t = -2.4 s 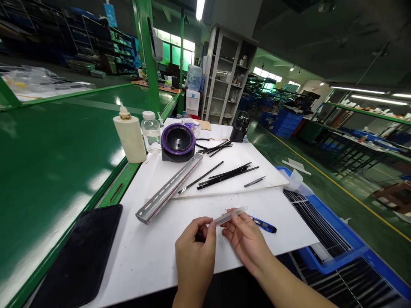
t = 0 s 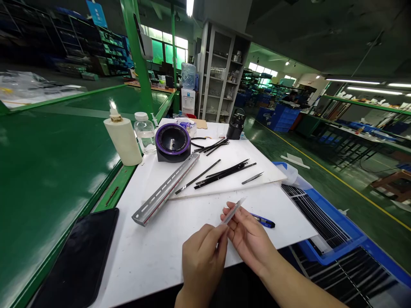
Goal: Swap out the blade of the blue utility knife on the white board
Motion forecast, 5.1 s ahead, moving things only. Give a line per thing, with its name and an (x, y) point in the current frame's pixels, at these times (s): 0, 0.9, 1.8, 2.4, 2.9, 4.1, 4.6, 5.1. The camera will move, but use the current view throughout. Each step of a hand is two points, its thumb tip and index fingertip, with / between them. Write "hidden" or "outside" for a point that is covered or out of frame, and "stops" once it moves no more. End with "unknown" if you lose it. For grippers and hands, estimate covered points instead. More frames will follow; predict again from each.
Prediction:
clear plastic blade case with red label: (233, 211) (230, 252) (230, 264) (230, 260) (232, 259) (231, 259) (231, 263) (236, 257)
small black blade case cap: hidden (202, 223) (204, 235) (205, 233) (208, 234) (213, 232) (198, 228) (201, 224)
left hand: (223, 235)/(229, 229) (196, 215)/(195, 210) (202, 221)/(205, 217) (203, 221)/(205, 215) (206, 220)/(207, 215) (210, 221)/(212, 218) (194, 216)/(197, 213) (194, 223)/(196, 216)
right hand: (238, 208)/(231, 204) (228, 241)/(214, 236) (227, 252)/(214, 251) (229, 250)/(216, 242) (230, 248)/(218, 241) (225, 252)/(215, 245) (228, 256)/(214, 250) (233, 246)/(219, 245)

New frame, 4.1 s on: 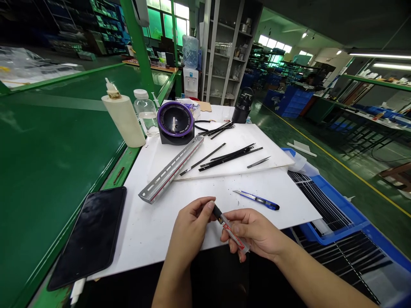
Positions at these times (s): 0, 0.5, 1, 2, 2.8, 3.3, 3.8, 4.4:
clear plastic blade case with red label: (234, 235) (234, 240) (239, 234) (234, 245) (231, 238) (230, 234) (232, 225) (226, 220)
small black blade case cap: (216, 211) (202, 207) (205, 203) (207, 216) (204, 219) (208, 209) (221, 196) (222, 192)
left hand: (214, 200)/(216, 198) (197, 196)/(201, 193) (197, 202)/(199, 196) (203, 210)/(209, 203) (213, 223)/(219, 206) (214, 209)/(217, 199) (210, 202)/(208, 199) (225, 208)/(220, 211)
right hand: (229, 229)/(218, 222) (231, 233)/(217, 227) (237, 224)/(222, 223) (227, 234)/(216, 233) unknown

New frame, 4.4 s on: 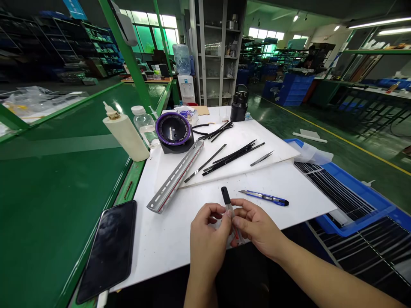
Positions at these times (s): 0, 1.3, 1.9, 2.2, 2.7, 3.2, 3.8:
clear plastic blade case with red label: (232, 222) (238, 235) (228, 224) (205, 198) (226, 205) (232, 218) (230, 204)
small black blade case cap: (225, 195) (225, 208) (211, 211) (185, 212) hidden hidden (205, 217)
left hand: (231, 211)/(226, 214) (232, 225)/(221, 196) (217, 216)/(204, 201) (192, 207)/(185, 206) (223, 208)/(220, 203) (229, 214)/(228, 209) (214, 213)/(210, 207)
right hand: (232, 219)/(227, 205) (234, 232)/(227, 212) (233, 221)/(222, 216) (237, 199)/(234, 190) (231, 211)/(229, 198) (234, 226)/(231, 217) (239, 206)/(240, 194)

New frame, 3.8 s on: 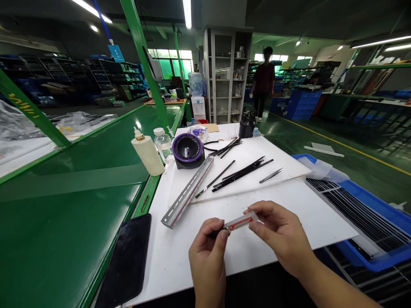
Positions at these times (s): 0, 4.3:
clear plastic blade case with red label: (240, 222) (231, 227)
left hand: (224, 230)/(221, 224) (228, 233)/(226, 230)

